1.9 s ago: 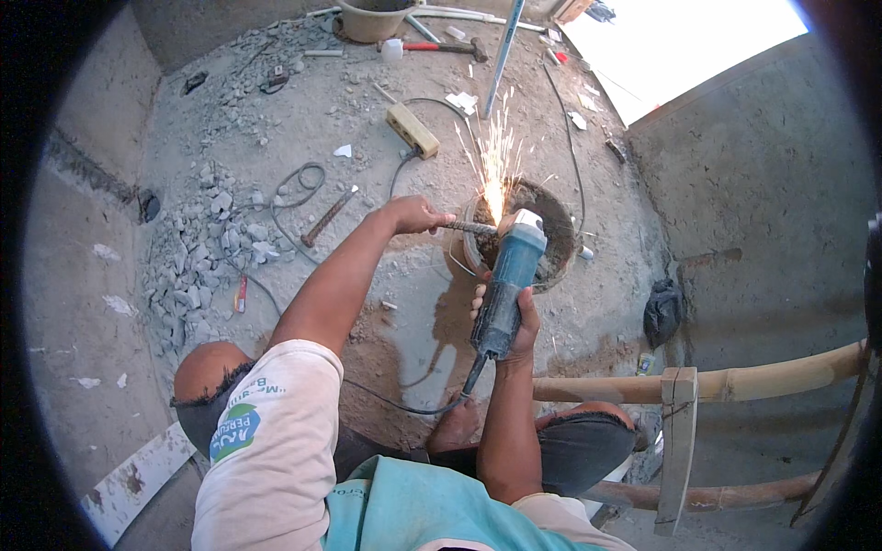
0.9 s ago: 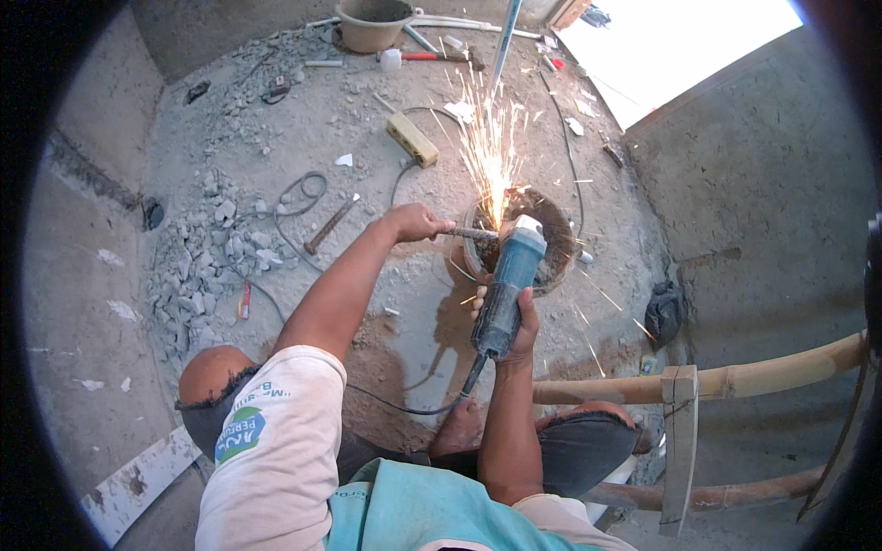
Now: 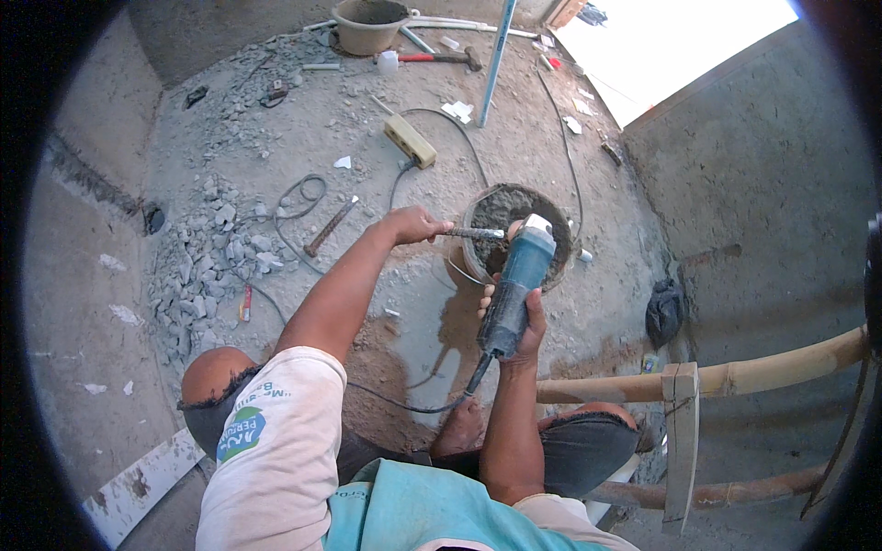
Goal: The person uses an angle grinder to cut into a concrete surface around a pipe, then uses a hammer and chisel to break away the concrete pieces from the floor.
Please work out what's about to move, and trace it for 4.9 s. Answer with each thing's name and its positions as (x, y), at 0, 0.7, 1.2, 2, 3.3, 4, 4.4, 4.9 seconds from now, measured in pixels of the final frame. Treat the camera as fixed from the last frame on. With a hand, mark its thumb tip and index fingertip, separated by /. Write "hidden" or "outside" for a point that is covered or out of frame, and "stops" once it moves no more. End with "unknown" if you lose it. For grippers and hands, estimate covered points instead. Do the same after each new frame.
blue angle grinder: (518, 285) (507, 285) (513, 286) (512, 274) (506, 269) (494, 263) stops
left hand: (451, 228)/(426, 240) (453, 228)/(426, 243) (452, 228)/(427, 243) (449, 233)/(434, 252) (449, 236)/(439, 243) (455, 240)/(445, 247) stops
right hand: (543, 290)/(498, 278) (531, 287)/(487, 278) (535, 290)/(495, 279) (534, 280)/(490, 266) (528, 273)/(485, 262) (516, 267)/(475, 260) stops

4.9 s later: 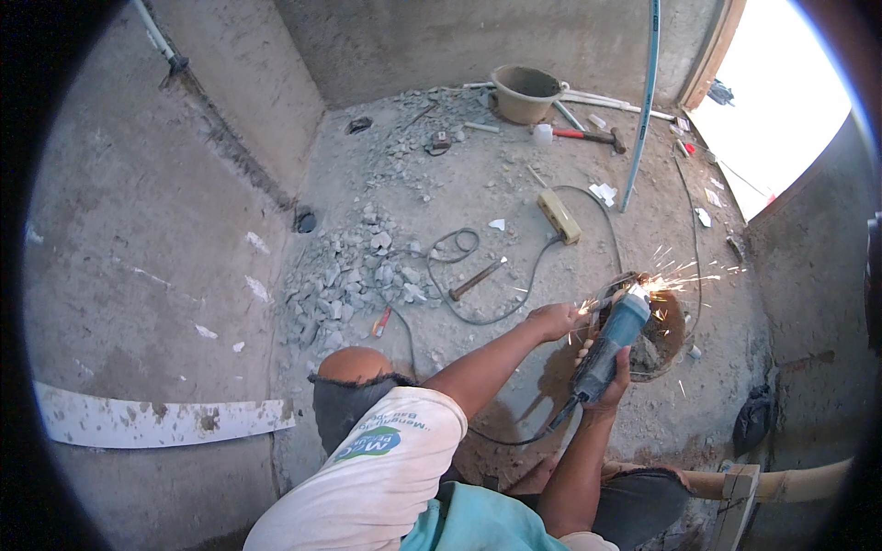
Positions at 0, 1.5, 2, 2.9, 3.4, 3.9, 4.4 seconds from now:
blue angle grinder: (612, 343) (611, 344) (608, 341) (623, 343) (626, 343) (640, 357) (636, 355)
ribbed rebar chisel: (591, 309) (585, 310) (583, 306) (561, 297) hidden hidden hidden
left hand: (586, 313)/(574, 317) (579, 313)/(569, 317) (572, 309)/(565, 315) (563, 292)/(548, 305) (558, 290)/(552, 301) (549, 286)/(549, 285) (566, 294)/(548, 308)
right hand: (632, 347)/(599, 334) (626, 351)/(593, 338) (615, 348)/(589, 339) (623, 342)/(602, 336) (626, 344)/(605, 338) (641, 358)/(622, 353) (636, 355)/(622, 350)

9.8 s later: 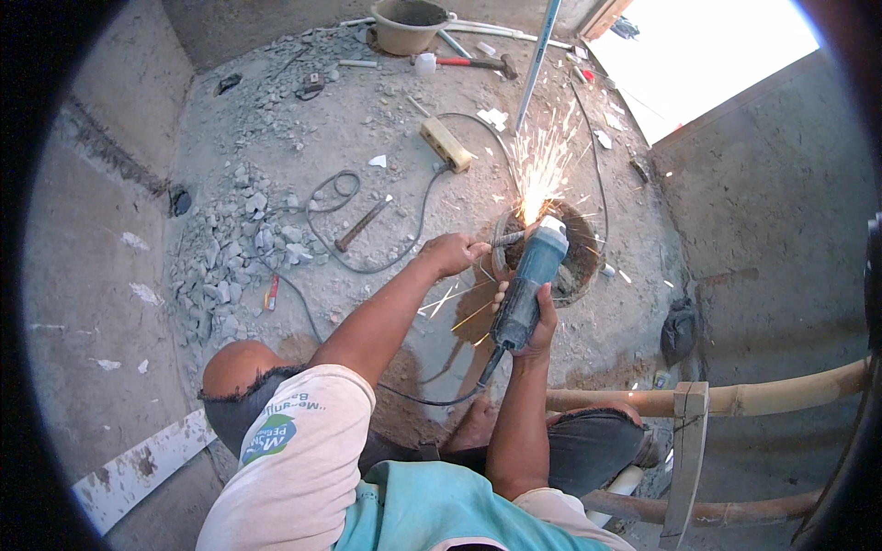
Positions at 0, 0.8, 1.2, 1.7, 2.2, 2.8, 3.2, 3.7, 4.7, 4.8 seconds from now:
ribbed rebar chisel: (496, 242) (499, 241) (498, 241) (496, 243) (496, 242) (498, 241) (493, 239) (459, 243) (400, 251) (403, 259)
left hand: (487, 249)/(477, 250) (488, 248)/(474, 251) (485, 248)/(474, 250) (488, 249)/(474, 252) (486, 250)/(475, 250) (487, 249)/(476, 251) (474, 243)/(466, 248) (454, 228)/(438, 242) (395, 259)/(378, 267) (394, 263)/(377, 271)
right hand: (552, 285)/(514, 274) (560, 286)/(522, 275) (563, 288)/(524, 275) (555, 285)/(517, 274) (555, 285)/(517, 274) (568, 291)/(528, 276) (536, 280)/(502, 274) (531, 275)/(503, 272) (537, 278)/(514, 272) (538, 277)/(515, 273)

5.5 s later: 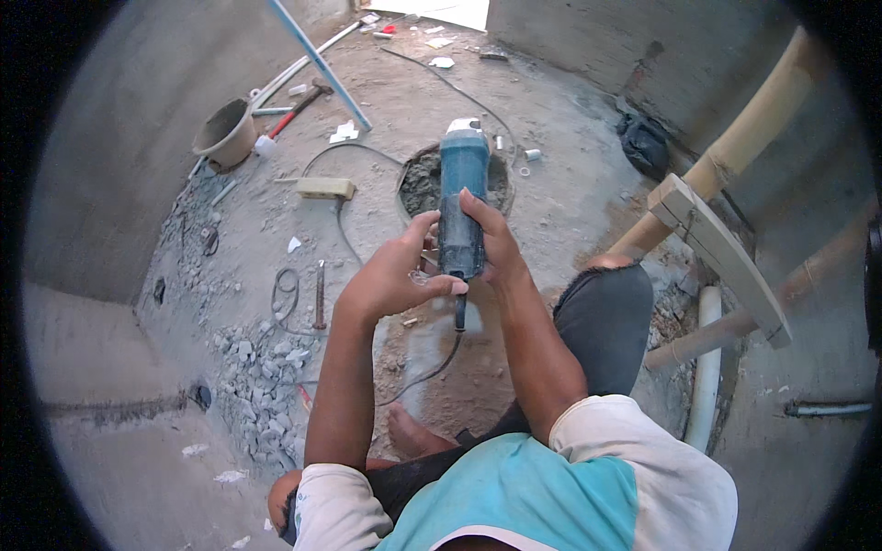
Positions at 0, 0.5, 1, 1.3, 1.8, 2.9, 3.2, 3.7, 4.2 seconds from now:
blue angle grinder: (463, 197) (483, 189) (435, 209) (402, 183) (335, 167) (373, 161) (381, 161) (382, 153) (388, 159)
left hand: (459, 286)/(441, 215) (451, 266)/(447, 210) (429, 189)/(429, 194) (382, 165)/(395, 161) (318, 149)/(333, 148) (356, 156)/(370, 157) (368, 158)/(381, 158) (363, 162)/(376, 153) (361, 147)/(381, 151)
right hand: (468, 193)/(447, 210) (470, 191)/(463, 195) (415, 254)/(426, 229) (405, 235)/(432, 177) (455, 154)/(488, 145) (402, 195)/(431, 178) (404, 186)/(434, 174) (404, 173)/(433, 175) (391, 211)/(431, 170)

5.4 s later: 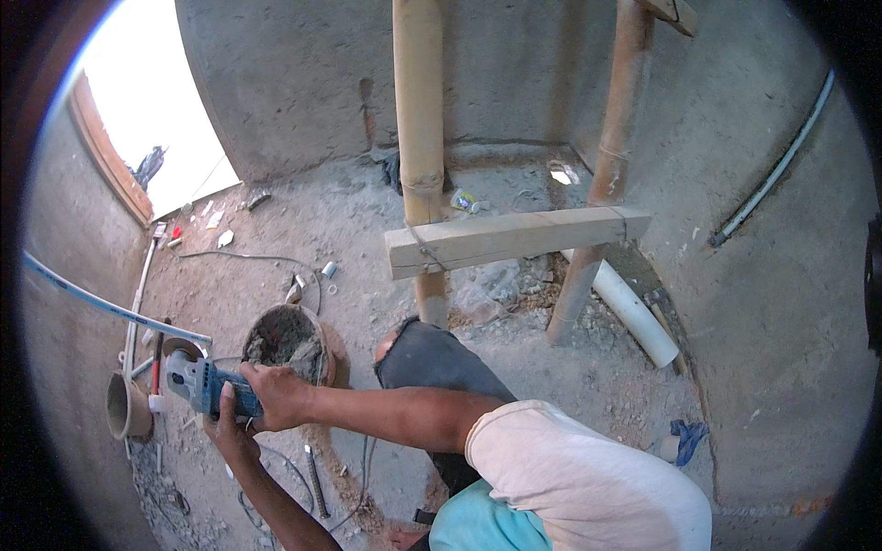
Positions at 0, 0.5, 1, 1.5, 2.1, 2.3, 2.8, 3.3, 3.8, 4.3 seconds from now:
blue angle grinder: (226, 393) (232, 374) (262, 334) (288, 307) (281, 307) (288, 299) (291, 302) (284, 300) (283, 324) (286, 316)
ribbed rebar chisel: (316, 481) (316, 481) (316, 481) (316, 481) (316, 481) (316, 481) (316, 481) (316, 481) (318, 473) (290, 460)
left hand: (224, 388)/(223, 382) (214, 387)/(226, 380) (302, 410)/(278, 388) (332, 380)/(299, 371) (328, 385)/(300, 389) (328, 380)/(303, 385) (325, 370)/(310, 385) (273, 408)/(276, 409) (325, 475)/(316, 474) (302, 464)/(298, 468)
right hand: (251, 427)/(252, 377) (248, 418)/(256, 369) (248, 353)/(263, 340) (272, 313)/(286, 316) (265, 313)/(278, 313) (269, 300)/(280, 306) (270, 293)/(282, 302) (267, 298)/(279, 306) (267, 322)/(280, 331) (269, 321)/(283, 329)

